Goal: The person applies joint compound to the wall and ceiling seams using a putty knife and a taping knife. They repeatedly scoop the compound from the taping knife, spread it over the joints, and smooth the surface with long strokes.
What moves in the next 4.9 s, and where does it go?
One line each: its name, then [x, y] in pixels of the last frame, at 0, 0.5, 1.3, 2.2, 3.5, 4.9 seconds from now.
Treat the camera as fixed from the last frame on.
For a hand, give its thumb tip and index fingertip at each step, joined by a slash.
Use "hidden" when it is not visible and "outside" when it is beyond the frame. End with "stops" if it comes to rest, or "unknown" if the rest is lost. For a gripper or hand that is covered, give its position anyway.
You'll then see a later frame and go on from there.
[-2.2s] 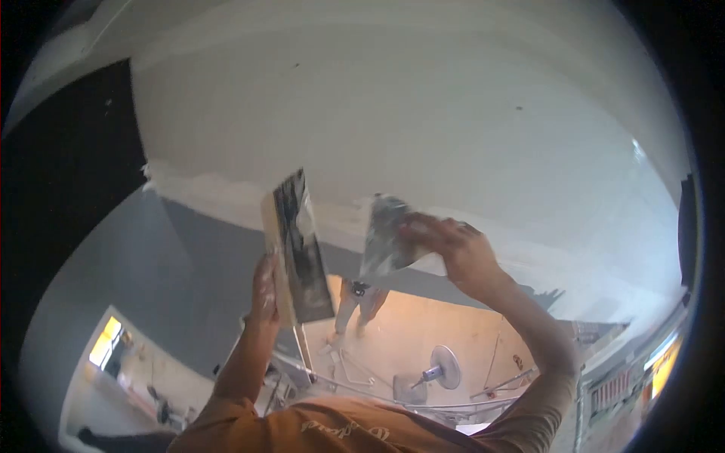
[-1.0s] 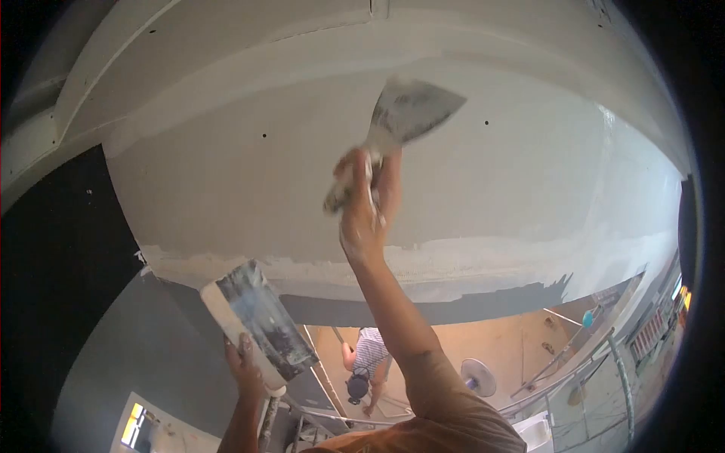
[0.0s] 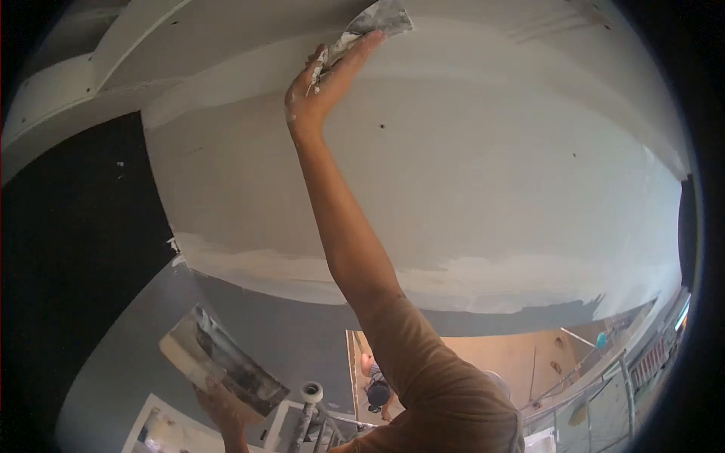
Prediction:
wide taping knife with wooden grip: [221, 366] [187, 383] [236, 336] [204, 351] [183, 371] [181, 344]
metal putty knife: [360, 34] [202, 80] [320, 326] [284, 174] [158, 214] [252, 350]
left hand: [208, 378]/[199, 368] [176, 396]/[167, 385] [218, 342]/[223, 332] [201, 359]/[191, 351] [173, 378]/[168, 369] [172, 352]/[169, 347]
right hand: [324, 50]/[377, 30] [196, 103]/[221, 68] [339, 341]/[320, 327] [270, 197]/[276, 179] [155, 224]/[151, 191] [265, 353]/[257, 351]

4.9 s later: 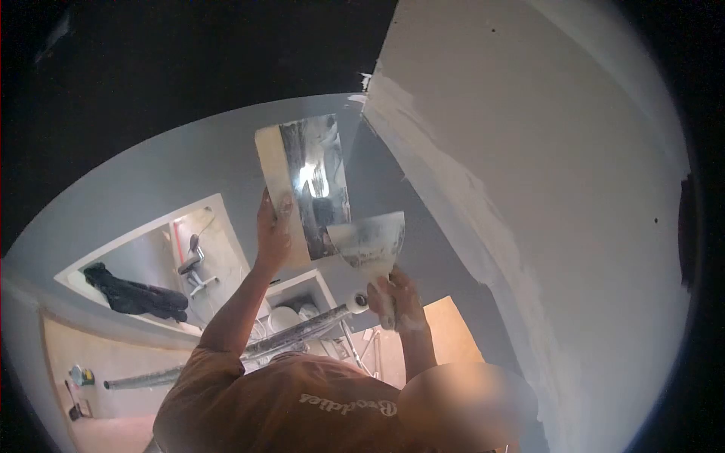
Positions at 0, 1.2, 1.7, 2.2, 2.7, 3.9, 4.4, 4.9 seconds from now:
wide taping knife with wooden grip: [302, 189] [418, 170] [377, 166] [361, 169] [396, 160] [482, 375] [476, 400] [487, 427]
metal putty knife: [374, 258] hidden [590, 6] outside [445, 171] outside outside outside
left hand: [284, 192]/[283, 181] [395, 150]/[395, 148] [355, 176]/[346, 160] [332, 159]/[331, 162] [375, 147]/[384, 150] [491, 361]/[486, 366] [485, 391]/[480, 394] [494, 422]/[489, 421]

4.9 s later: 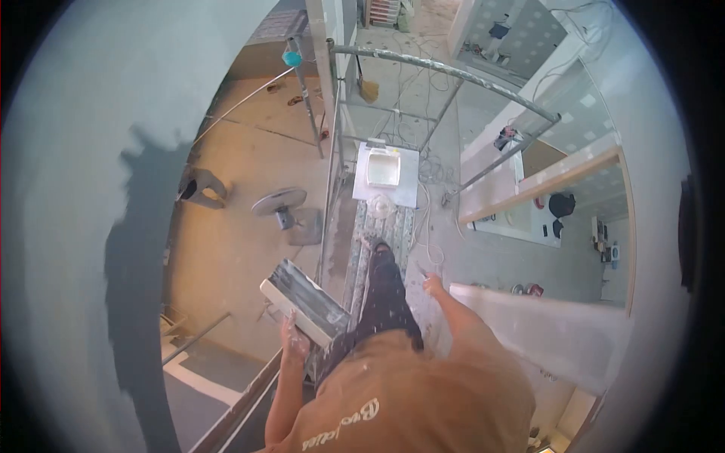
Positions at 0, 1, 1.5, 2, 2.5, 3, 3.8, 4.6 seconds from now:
wide taping knife with wooden grip: [305, 302] [345, 204] [352, 186] [379, 143] [369, 105] [312, 109] [238, 197] outside
metal putty knife: [424, 273] [384, 168] [391, 163] [404, 130] [389, 115] [381, 64] [347, 121] [213, 451]
left hand: [292, 308]/[295, 299] [340, 204]/[340, 207] [345, 184]/[344, 186] [371, 138]/[373, 141] [357, 103]/[364, 106] [291, 107]/[308, 105] [202, 210]/[221, 187] outside
right hand: [421, 280]/[420, 275] [382, 175]/[383, 171] [393, 169]/[391, 164] [409, 138]/[408, 131] [419, 131]/[399, 114] [406, 90]/[391, 70] [365, 138]/[345, 117] [219, 442]/[222, 443]

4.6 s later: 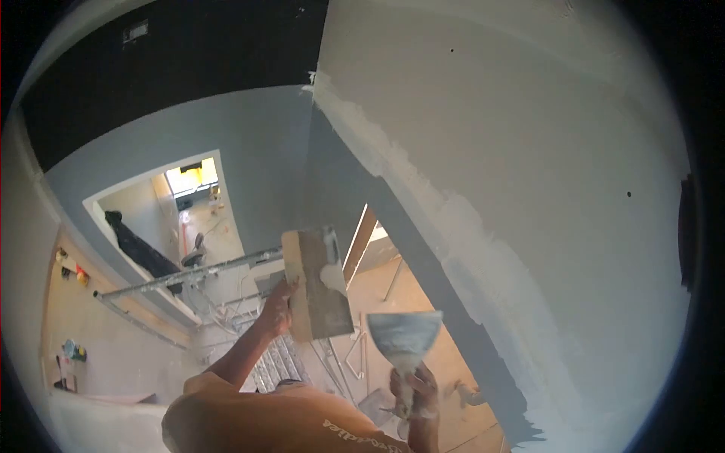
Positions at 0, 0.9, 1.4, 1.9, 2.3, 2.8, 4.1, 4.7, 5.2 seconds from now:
wide taping knife with wooden grip: [317, 283] [275, 286] [255, 286] [212, 248] [209, 251] [231, 219] [233, 141] [260, 141] [226, 137]
metal putty knife: [404, 349] [322, 313] [274, 278] [322, 263] [328, 270] [275, 240] [257, 178] [257, 166] [264, 137]
left hand: [298, 279]/[305, 271] [264, 295]/[260, 282] [235, 279]/[250, 273] [193, 252]/[205, 244] [190, 252]/[201, 246] [217, 218]/[219, 216] [223, 143]/[221, 137] [243, 147]/[248, 137] [215, 133]/[217, 130]
right hand: [411, 374]/[401, 358] [336, 327]/[323, 313] [303, 293]/[288, 271] [322, 279]/[321, 267] [337, 277]/[330, 271] [286, 247]/[279, 242] [267, 180]/[265, 180] [264, 169]/[259, 170] [271, 143]/[268, 141]

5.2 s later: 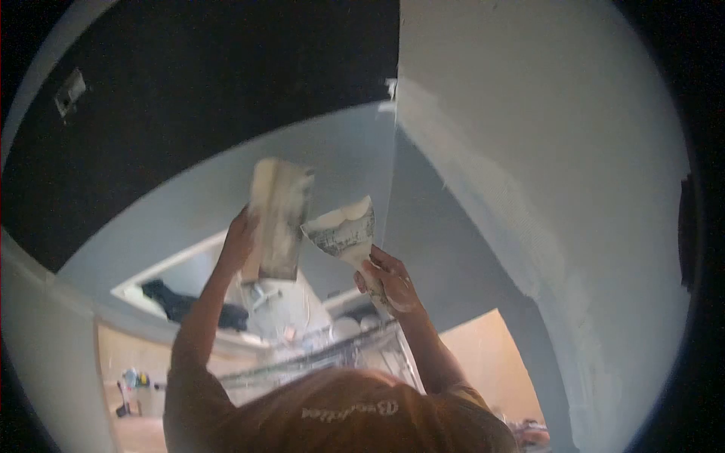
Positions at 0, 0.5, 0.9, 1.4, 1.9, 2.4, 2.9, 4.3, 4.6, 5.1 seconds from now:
wide taping knife with wooden grip: [278, 220] [258, 288] [246, 303] [252, 308] [261, 311] [279, 321] [333, 258] [249, 254] [226, 286] [224, 298]
metal putty knife: [349, 240] outside outside outside outside hidden [382, 202] outside outside outside
left hand: [257, 220]/[259, 208] [240, 286]/[240, 278] [222, 301]/[230, 297] [229, 313]/[229, 299] [242, 314]/[240, 298] [250, 316]/[266, 306] [301, 247]/[329, 235] [225, 258]/[223, 243] [206, 288]/[201, 275] [199, 303]/[199, 287]
right hand: [367, 257]/[356, 243] outside outside outside outside unknown

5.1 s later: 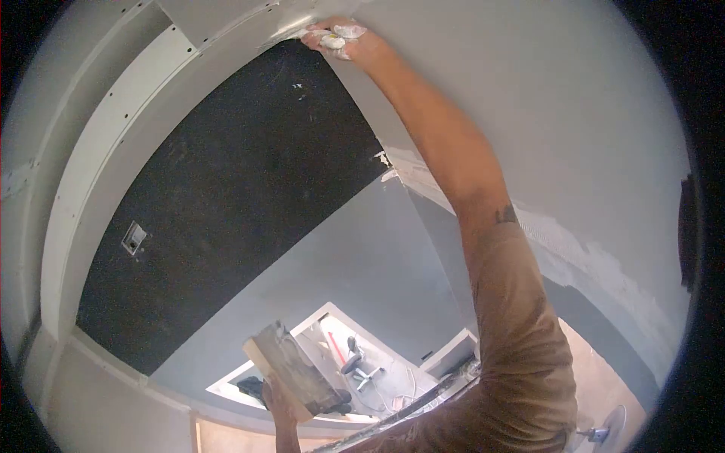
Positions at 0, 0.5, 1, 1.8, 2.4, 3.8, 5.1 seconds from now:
wide taping knife with wooden grip: [294, 371] [301, 383] [318, 405] outside [452, 443] [335, 414] [390, 337]
metal putty knife: [308, 34] [317, 10] outside hidden outside [305, 56] [451, 312]
left hand: [272, 376]/[274, 366] [276, 385]/[280, 370] [304, 421]/[293, 401] outside/[364, 449] [428, 439]/[448, 419] [320, 411]/[331, 400] [369, 336]/[385, 329]
right hand: [308, 23]/[305, 27] outside/[325, 6] outside unknown

